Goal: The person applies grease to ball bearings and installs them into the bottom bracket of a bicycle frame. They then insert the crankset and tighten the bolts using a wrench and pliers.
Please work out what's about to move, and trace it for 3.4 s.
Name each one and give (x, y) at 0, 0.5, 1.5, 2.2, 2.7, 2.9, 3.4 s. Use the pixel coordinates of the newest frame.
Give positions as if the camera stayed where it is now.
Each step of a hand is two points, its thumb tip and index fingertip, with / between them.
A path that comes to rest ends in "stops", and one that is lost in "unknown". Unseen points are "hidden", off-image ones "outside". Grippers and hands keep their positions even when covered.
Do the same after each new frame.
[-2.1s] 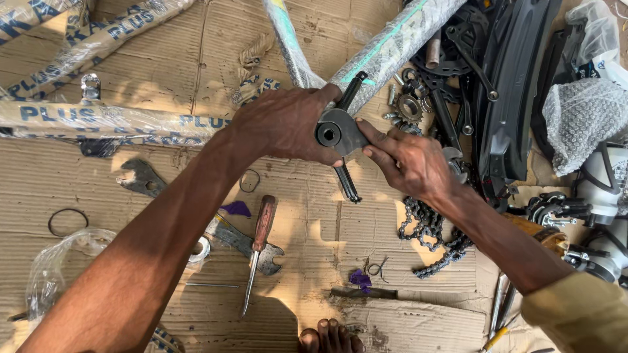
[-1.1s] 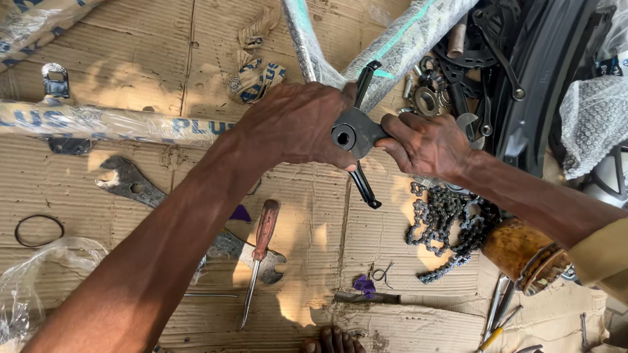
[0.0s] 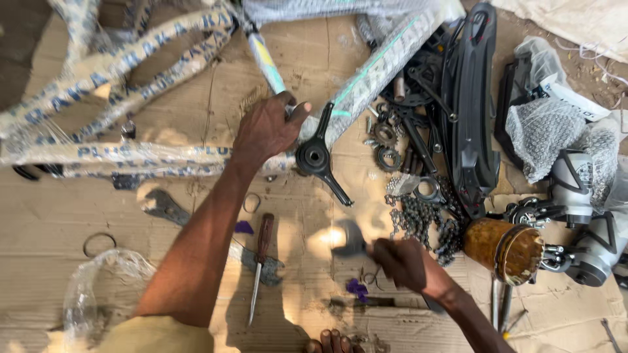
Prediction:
plastic-wrapped bicycle frame: (289, 103) (299, 93) (306, 115) (462, 105) (507, 88) (509, 86) (568, 186)
dark double open-ended wrench: (391, 265) (401, 255) stops
left hand: (307, 104)/(293, 108) (297, 71)/(280, 79) (307, 53)/(292, 46) outside outside outside (598, 142)/(542, 101)
right hand: (373, 248)/(383, 271) (392, 149)/(386, 153) (404, 64)/(390, 71) outside/(604, 10) outside outside outside

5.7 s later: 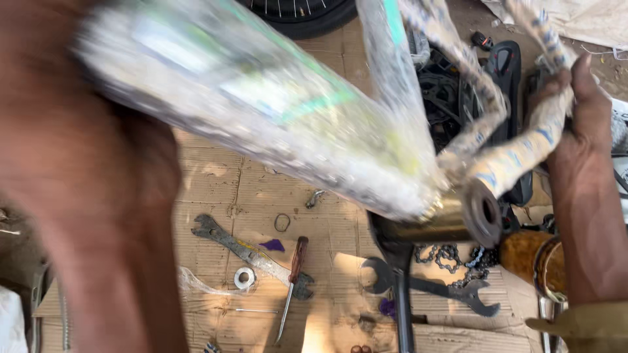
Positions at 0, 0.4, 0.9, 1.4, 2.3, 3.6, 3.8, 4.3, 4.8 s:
plastic-wrapped bicycle frame: (402, 127) (445, 119) (304, 142) (346, 145) (346, 159) (332, 156) (338, 155) (343, 152) (360, 162)
black lock ring: hidden hidden hidden hidden hidden (346, 172) (339, 183) stops
right hand: (591, 60)/(570, 70) (511, 75)/(502, 81) (498, 70)/(495, 73) (545, 82)/(535, 87) (413, 224)/(411, 217) (354, 197)/(331, 189) (346, 197)/(349, 181) (359, 194)/(358, 185) (372, 218)/(373, 200)

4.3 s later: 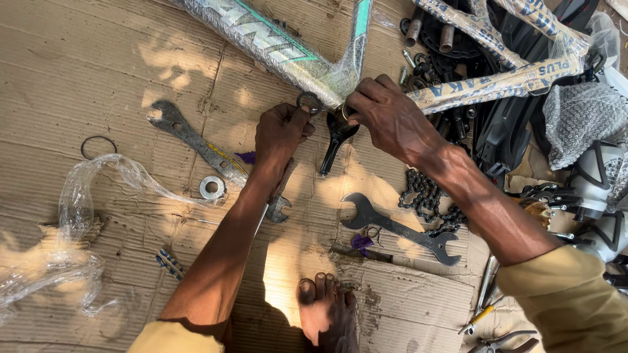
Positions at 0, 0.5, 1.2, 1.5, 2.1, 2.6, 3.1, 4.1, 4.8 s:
plastic-wrapped bicycle frame: (349, 63) (369, 82) (369, 80) (370, 76) (371, 86) (404, 110) (370, 66) stops
screwdriver with reddish-brown handle: (272, 201) (272, 201) (272, 201) (272, 201) (272, 201) (272, 201) (279, 230) (274, 220) (274, 220)
black lock ring: (309, 103) (318, 103) (290, 121) stops
left hand: (306, 109)/(309, 122) (335, 107)/(317, 100) (376, 116)/(339, 112) (369, 110)/(334, 109) (364, 114)/(334, 116) (390, 134)/(363, 136) (359, 173)/(337, 170) (161, 65)/(152, 82) outside
right hand: (352, 120)/(353, 110) (371, 151)/(377, 131) (417, 299)/(419, 291) (412, 311)/(414, 298) outside outside (440, 298)/(452, 289) (353, 254)/(350, 241) (359, 245)/(356, 231)

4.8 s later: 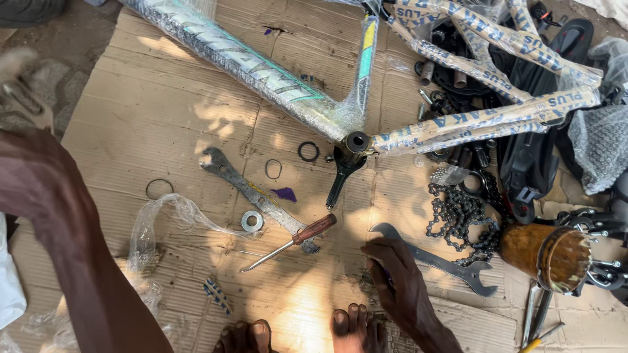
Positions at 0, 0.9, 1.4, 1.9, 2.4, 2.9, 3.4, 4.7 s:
plastic-wrapped bicycle frame: (357, 103) (357, 103) (357, 103) (357, 103) (357, 103) (357, 103) (369, 109) (362, 121)
silver slip-joint pliers: (29, 110) (397, 164) (394, 196) (376, 197) (364, 206) (354, 202) (370, 198) (369, 202)
left hand: (58, 143)/(41, 136) (377, 155)/(384, 149) (368, 179)/(368, 179) (376, 176)/(376, 173) (364, 175)/(364, 175) (355, 170)/(354, 176) (336, 83)/(319, 77) (326, 93)/(314, 101)
right hand: (372, 263)/(368, 249) (385, 215)/(387, 203) (408, 236)/(401, 212) (371, 234)/(363, 231) (359, 234)/(341, 216) (351, 223)/(330, 211) (358, 216)/(346, 228) (360, 214)/(346, 229)

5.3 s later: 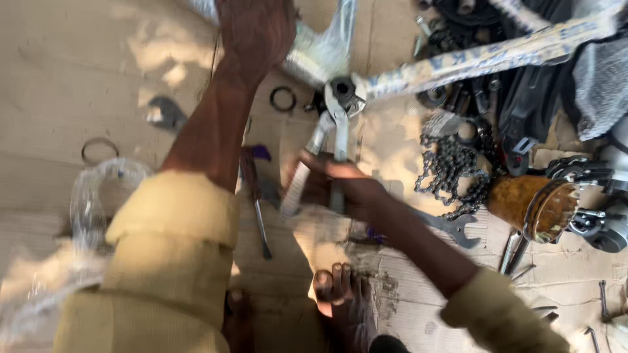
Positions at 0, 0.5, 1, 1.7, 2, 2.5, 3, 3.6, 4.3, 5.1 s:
plastic-wrapped bicycle frame: (336, 47) hidden hidden (347, 44) (348, 43) (346, 50) (343, 45) (344, 49) (347, 45) (341, 46)
silver slip-joint pliers: (326, 142) (353, 140) (378, 154) (349, 148) (352, 145) (360, 174) (316, 153) (314, 161) (358, 160) (346, 150)
right hand: (315, 157)/(298, 164) (354, 157)/(336, 162) (396, 168)/(356, 168) (331, 155)/(318, 173) (321, 165)/(333, 177) (355, 181)/(331, 174) (327, 127)/(291, 143) (321, 138)/(298, 153) (340, 160)/(333, 165) (317, 144)/(315, 158)

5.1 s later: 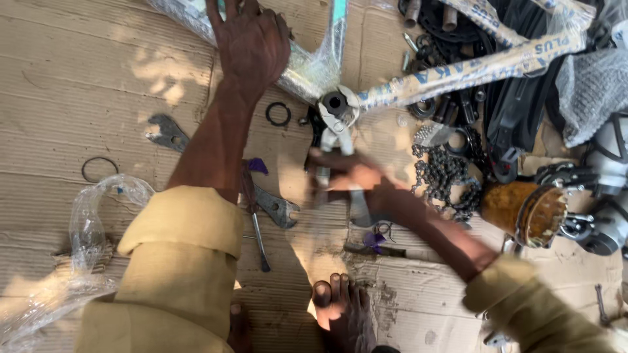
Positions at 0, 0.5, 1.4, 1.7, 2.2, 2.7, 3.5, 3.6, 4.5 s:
silver slip-joint pliers: (339, 157) (348, 142) (340, 162) (330, 164) (353, 163) (363, 162) (336, 162) (297, 156) (356, 160)
right hand: (311, 153)/(309, 166) (323, 147)/(324, 159) (313, 147)/(314, 166) (313, 154)/(307, 158) (332, 169)/(317, 168) (339, 169)/(342, 173) (311, 147)/(309, 161) (284, 129)/(280, 143) (326, 179)/(319, 172)

